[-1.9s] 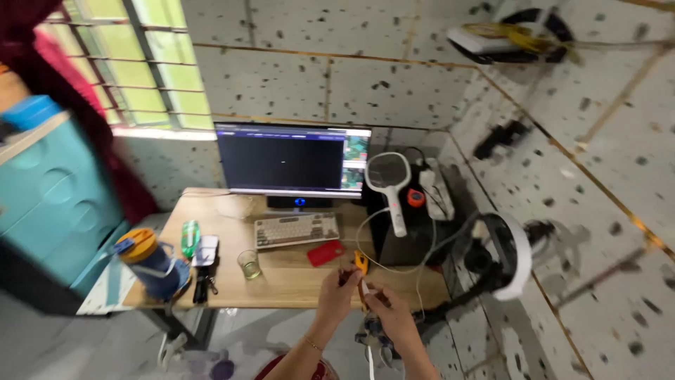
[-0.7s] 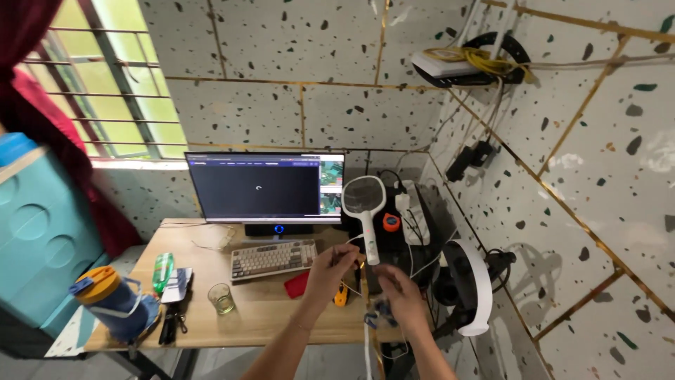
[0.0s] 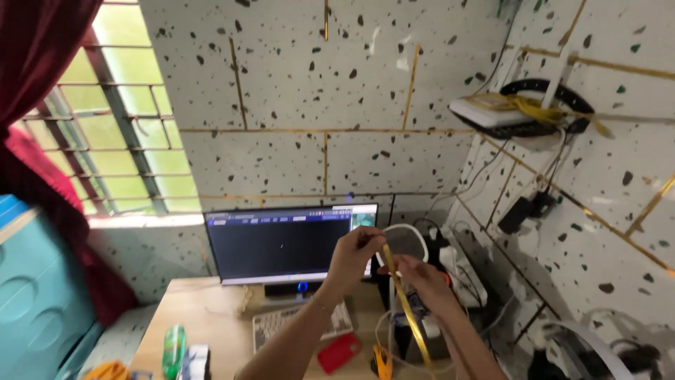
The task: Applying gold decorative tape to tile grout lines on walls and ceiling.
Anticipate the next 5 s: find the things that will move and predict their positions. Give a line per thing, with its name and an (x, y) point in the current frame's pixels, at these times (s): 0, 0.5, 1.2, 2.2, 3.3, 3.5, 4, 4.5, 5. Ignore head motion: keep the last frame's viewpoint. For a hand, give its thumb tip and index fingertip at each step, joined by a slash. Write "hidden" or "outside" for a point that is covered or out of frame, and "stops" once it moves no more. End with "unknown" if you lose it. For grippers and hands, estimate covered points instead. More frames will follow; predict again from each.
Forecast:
gold tape strip with white backing: (407, 306) (439, 296) (448, 318) hidden hidden hidden hidden hidden hidden
blue-gray patterned cloth: (411, 310) (436, 282) outside hidden hidden hidden hidden hidden hidden
left hand: (380, 239)/(381, 237) (411, 219)/(410, 223) (443, 238)/(446, 242) unknown
right hand: (399, 261)/(385, 265) (429, 244)/(419, 241) (446, 373)/(450, 372) unknown

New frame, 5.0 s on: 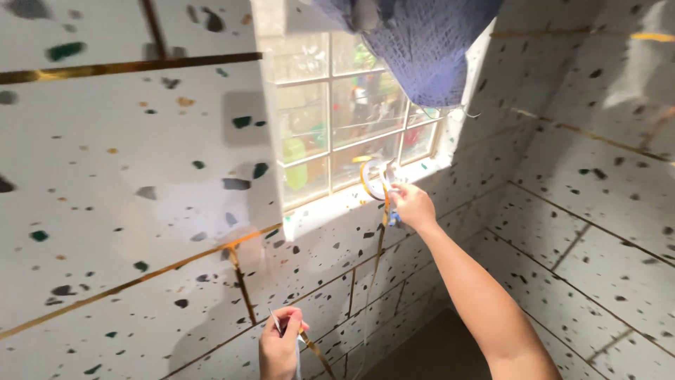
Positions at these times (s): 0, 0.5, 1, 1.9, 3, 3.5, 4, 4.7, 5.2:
gold tape strip with white backing: (316, 354) (346, 327) (354, 329) outside outside outside outside outside outside
blue-gray patterned cloth: (394, 218) (424, 185) (427, 191) outside hidden outside outside (365, 306) (387, 184)
empty white tape ring: (406, 169) (431, 153) (428, 158) outside hidden hidden hidden hidden hidden
small thin metal blade: (277, 325) (308, 304) (315, 309) hidden hidden hidden hidden hidden hidden
left hand: (297, 314)/(299, 312) (326, 296)/(327, 294) (330, 298)/(332, 299) outside outside outside outside (274, 377)/(274, 367) (288, 371)/(282, 361)
right hand: (391, 195)/(395, 182) (427, 164)/(428, 164) (426, 171)/(426, 171) outside unknown

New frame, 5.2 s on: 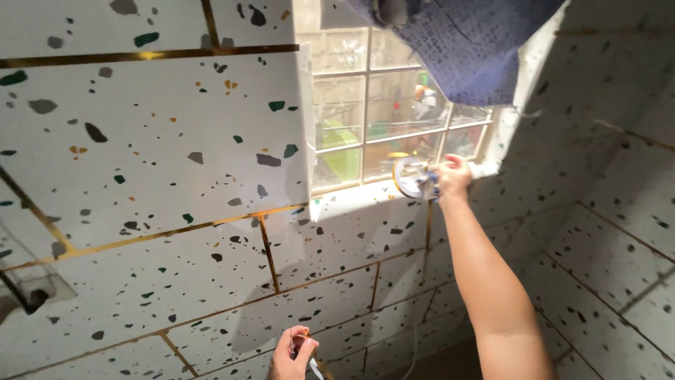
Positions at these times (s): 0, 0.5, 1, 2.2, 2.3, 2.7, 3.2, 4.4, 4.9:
gold tape strip with white backing: (319, 368) (323, 362) hidden outside outside outside hidden hidden hidden
blue-gray patterned cloth: (430, 184) (440, 172) (439, 265) outside outside outside outside hidden hidden
left hand: (309, 339)/(306, 330) (313, 337)/(310, 329) (276, 336)/(275, 330) outside outside outside unknown
right hand: (431, 167)/(441, 156) (448, 153)/(462, 149) (445, 237)/(458, 232) outside outside outside unknown

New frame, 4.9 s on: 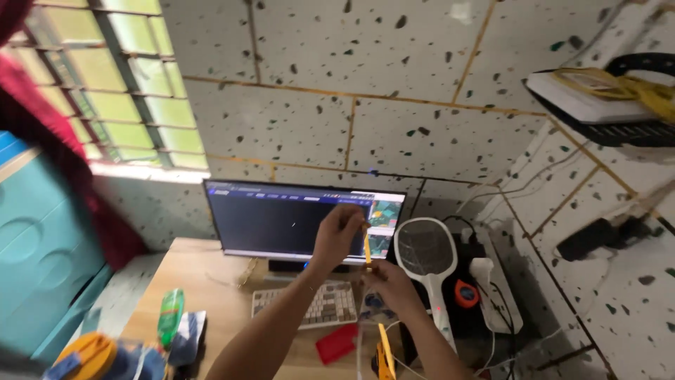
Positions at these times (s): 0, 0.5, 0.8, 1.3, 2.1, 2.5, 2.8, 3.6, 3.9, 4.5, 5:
gold tape strip with white backing: (369, 269) (378, 167) (395, 174) (423, 129) (402, 58) (410, 53) (414, 56) (417, 54) (421, 56) (424, 63) (422, 63)
blue-gray patterned cloth: (374, 307) (397, 201) (441, 158) (473, 83) outside outside outside outside outside outside outside
small thin metal blade: hidden hidden hidden (390, 13) outside outside outside outside outside outside outside
left hand: (359, 215)/(361, 213) (350, 109)/(353, 108) (357, 69)/(359, 70) (392, 27)/(392, 29) outside outside outside outside stops
right hand: (366, 276)/(362, 272) (385, 158)/(384, 163) (452, 126)/(453, 130) (481, 73)/(489, 73) outside outside outside outside outside outside outside

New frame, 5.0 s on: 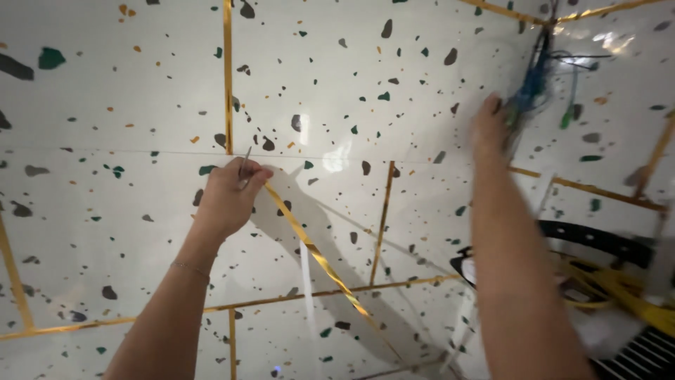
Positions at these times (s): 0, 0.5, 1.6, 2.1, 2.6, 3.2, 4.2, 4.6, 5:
gold tape strip with white backing: (325, 264) (309, 278) (316, 293) (321, 307) (314, 309) (307, 301) (298, 291) (306, 295) (307, 300)
blue-gray patterned cloth: (508, 114) (386, 95) (314, 189) (380, 157) (417, 235) (425, 253) (490, 191) (470, 156) (422, 206)
left hand: (267, 170)/(259, 175) (258, 170)/(257, 172) (254, 169)/(256, 172) (261, 172)/(262, 174) (263, 172)/(259, 173) (261, 174)/(257, 176) stops
right hand: (489, 95)/(508, 106) (355, 111)/(377, 90) (310, 202)/(308, 185) (362, 172)/(371, 149) (390, 251)/(409, 226) (389, 264)/(417, 246) (465, 189)/(488, 179) (438, 177)/(444, 162) (387, 229)/(408, 205)

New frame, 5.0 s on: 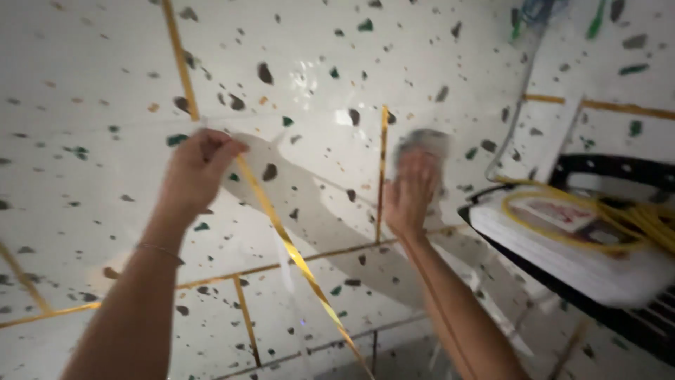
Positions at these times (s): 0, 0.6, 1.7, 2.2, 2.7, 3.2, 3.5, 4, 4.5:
gold tape strip with white backing: (301, 264) (307, 273) (43, 313) (81, 368) (51, 360) outside outside outside outside
blue-gray patterned cloth: (423, 153) (376, 194) (346, 127) (275, 268) (194, 206) (69, 115) (79, 274) outside outside
small thin metal blade: (205, 123) hidden outside hidden hidden hidden hidden outside outside
left hand: (233, 142)/(232, 147) (237, 139)/(235, 139) outside outside outside outside outside outside outside
right hand: (387, 182)/(407, 153) (341, 218)/(349, 192) (309, 149)/(341, 116) (263, 312)/(247, 277) (189, 268)/(167, 216) (35, 180)/(49, 113) (56, 336)/(41, 288) outside outside

